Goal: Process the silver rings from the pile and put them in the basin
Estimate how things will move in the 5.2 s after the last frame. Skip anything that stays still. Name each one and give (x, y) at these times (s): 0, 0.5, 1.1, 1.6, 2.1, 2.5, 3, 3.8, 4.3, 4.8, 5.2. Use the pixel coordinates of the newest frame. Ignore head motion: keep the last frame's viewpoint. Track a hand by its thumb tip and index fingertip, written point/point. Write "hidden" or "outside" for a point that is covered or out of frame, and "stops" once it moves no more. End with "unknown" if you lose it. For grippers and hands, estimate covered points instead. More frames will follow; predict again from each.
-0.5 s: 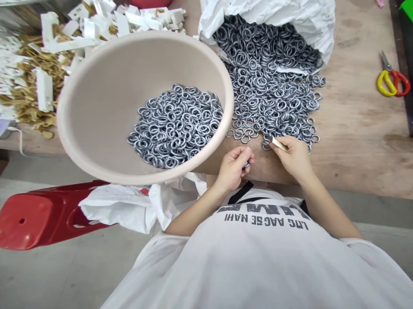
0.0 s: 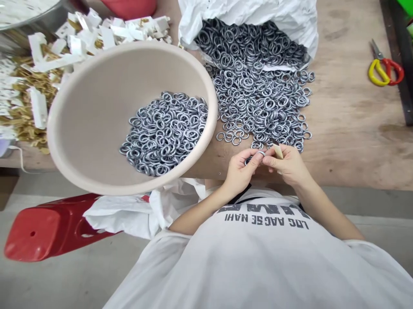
small knife with cream handle: (278, 152) (272, 150) (272, 144) (262, 147) (274, 154) (270, 159) (258, 167) (264, 165) (270, 157) (267, 161) (267, 160)
handful of silver rings: (248, 161) (252, 169) (251, 179) (229, 170) (245, 161) (251, 175) (244, 173) (246, 170) (244, 164) (249, 175) (253, 175)
silver ring: (261, 154) (257, 158) (258, 171) (231, 164) hidden hidden hidden hidden hidden hidden hidden
silver ring: hidden hidden hidden hidden (258, 159) (260, 168) (250, 159) (251, 157) (255, 158) (252, 162) (256, 169)
left hand: (263, 155)/(265, 154) (257, 151)/(256, 165) (259, 160)/(256, 174) (232, 157)/(235, 162) (256, 154)/(256, 154) (259, 157)/(259, 164) (249, 151)/(251, 161) (249, 150)/(250, 159) (255, 159)/(257, 157) (252, 159)/(253, 162) (257, 162)/(260, 167)
right hand: (263, 159)/(265, 160) (266, 154)/(266, 155) (266, 148)/(267, 153) (257, 149)/(259, 148) (260, 157)/(263, 159) (259, 163)/(260, 159) (254, 171)/(259, 170) (251, 171)/(254, 168) (260, 157)/(260, 164) (253, 167)/(259, 167) (257, 160)/(264, 168)

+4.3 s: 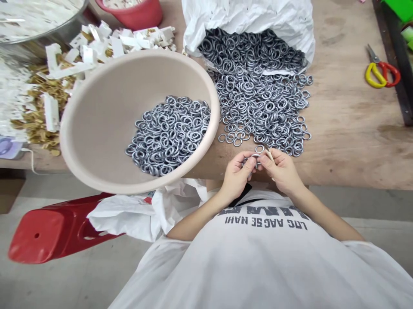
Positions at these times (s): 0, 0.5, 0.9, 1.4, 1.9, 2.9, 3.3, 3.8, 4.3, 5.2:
small knife with cream handle: (270, 156) (268, 160) (268, 159) (262, 168) (264, 169) (261, 152) (262, 154) (273, 153) (272, 155) (270, 158)
handful of silver rings: (245, 163) (250, 174) (254, 174) (251, 175) (251, 177) (235, 168) (238, 167) (243, 170) (245, 173) (250, 173)
silver ring: (256, 158) (253, 161) (257, 168) (253, 164) (254, 168) (237, 162) hidden hidden hidden hidden
silver ring: (259, 149) (259, 149) (259, 149) (259, 149) (259, 149) hidden hidden (264, 155) (259, 160) (259, 161)
left hand: (256, 159)/(258, 156) (253, 158)/(254, 162) (258, 161)/(260, 166) (252, 158)/(254, 166) (254, 162)/(256, 171) (238, 151)/(239, 163) (240, 153)/(243, 157) (250, 159)/(248, 155) (255, 157)/(251, 158) (256, 156)/(256, 161)
right hand: (260, 157)/(261, 163) (254, 166)/(260, 167) (258, 159)/(264, 167) (257, 172)/(263, 178) (257, 170)/(266, 178) (263, 155)/(261, 152) (261, 157)/(261, 153) (267, 156)/(266, 156) (262, 156)/(264, 163) (260, 159)/(261, 165)

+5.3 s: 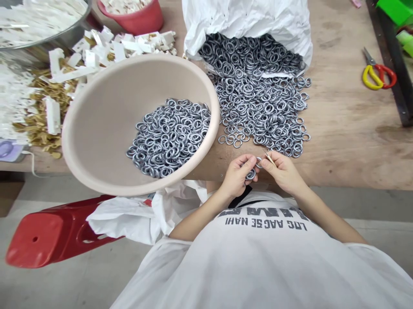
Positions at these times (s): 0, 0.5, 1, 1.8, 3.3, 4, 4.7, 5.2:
small knife with cream handle: (270, 159) (269, 160) (268, 162) (268, 162) (267, 166) stops
right hand: (259, 161)/(261, 166) (259, 162)/(260, 165) (258, 164)/(259, 168) (260, 166)/(260, 170) (258, 167)/(258, 167) stops

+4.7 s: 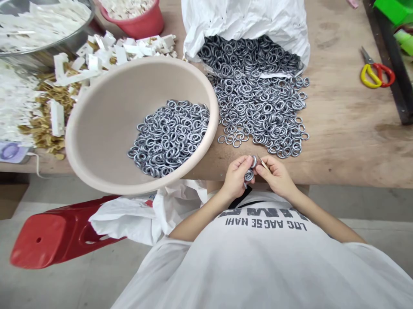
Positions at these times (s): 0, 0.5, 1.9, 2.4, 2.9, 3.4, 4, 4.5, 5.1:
small knife with cream handle: (264, 164) (264, 165) (260, 158) (258, 165) (265, 151) (212, 103) (276, 111) (307, 82) (293, 86)
handful of silver rings: (248, 176) (249, 176) (250, 178) (247, 175) (248, 180) (180, 142) hidden hidden hidden
silver ring: (254, 161) (254, 162) (253, 163) (252, 160) (254, 165) (186, 114) hidden hidden hidden
left hand: (253, 157)/(254, 166) (253, 158)/(254, 167) (254, 159)/(254, 168) (252, 155)/(251, 166) (255, 162)/(253, 173) (182, 121)/(198, 125) (249, 157)/(251, 143) (234, 80)/(213, 76) (224, 66)/(208, 74)
right hand: (256, 168)/(257, 169) (257, 168)/(256, 169) (253, 163)/(252, 159) (255, 171)/(257, 171) (265, 155)/(264, 159) (196, 111)/(204, 120) (265, 111)/(264, 111) (303, 83)/(301, 78) (291, 87)/(289, 80)

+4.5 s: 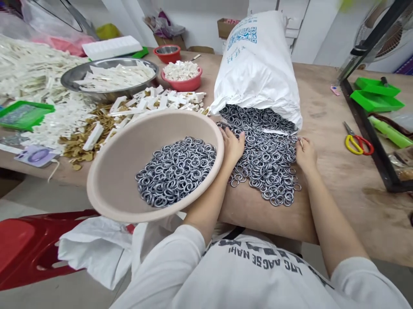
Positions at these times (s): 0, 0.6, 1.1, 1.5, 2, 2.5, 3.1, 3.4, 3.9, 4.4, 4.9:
small knife with cream handle: (301, 142) (290, 142) (289, 142) (287, 144) (280, 147) (291, 156) (288, 198) (282, 198) (273, 195) (264, 206) (273, 193)
loose pile of silver rings: (266, 163) (259, 162) (261, 163) (262, 163) (257, 166) (261, 164) (258, 165) stops
silver ring: hidden hidden hidden hidden hidden hidden hidden hidden (256, 198) (253, 203) (258, 216)
left hand: (243, 133)/(227, 127) (237, 121)/(224, 123) (242, 130)/(229, 130) (242, 136)/(231, 136) (237, 139)/(221, 133) (238, 142)/(227, 143) (242, 198)/(243, 191) (245, 194)/(246, 193) (255, 195)/(254, 201) (254, 197)/(252, 208) (256, 203)/(252, 214)
right hand: (298, 142)/(297, 137) (288, 143)/(287, 136) (284, 142)/(280, 139) (284, 143)/(280, 141) (277, 144)/(271, 143) (287, 156)/(279, 154) (282, 198)/(274, 190) (273, 197)/(267, 192) (262, 196)/(261, 198) (261, 208)/(261, 208) (267, 200)/(268, 206)

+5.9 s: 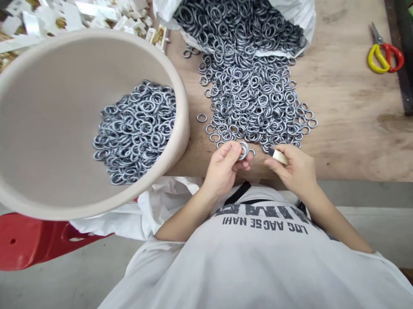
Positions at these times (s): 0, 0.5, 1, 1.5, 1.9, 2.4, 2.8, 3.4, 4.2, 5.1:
small knife with cream handle: (277, 155) (286, 154) (274, 156) (265, 165) (262, 169) (256, 152) (265, 162) (275, 153) (274, 151) (295, 144)
silver ring: (242, 151) (250, 175) (250, 176) (239, 173) (231, 171) (220, 168) hidden hidden (253, 172) (242, 173)
silver ring: hidden (268, 158) (257, 158) (259, 162) (256, 163) (225, 154) hidden hidden hidden hidden
silver ring: hidden hidden hidden hidden hidden hidden (253, 150) (256, 150) (260, 156) (250, 158)
left hand: (243, 145)/(240, 155) (261, 155)/(257, 155) (259, 153)/(256, 166) (258, 156)/(254, 170) (257, 161)/(252, 174) (229, 153)/(234, 149) (254, 149)/(254, 155) (260, 151)/(263, 160) (262, 149)/(259, 163) (253, 153)/(254, 166)
right hand: (269, 160)/(273, 154) (268, 154)/(273, 155) (266, 159)/(267, 160) (262, 169)/(264, 174) (260, 168)/(262, 175) (253, 154)/(250, 149) (255, 159)/(249, 146) (262, 157)/(255, 152) (264, 149)/(259, 150) (282, 146)/(287, 145)

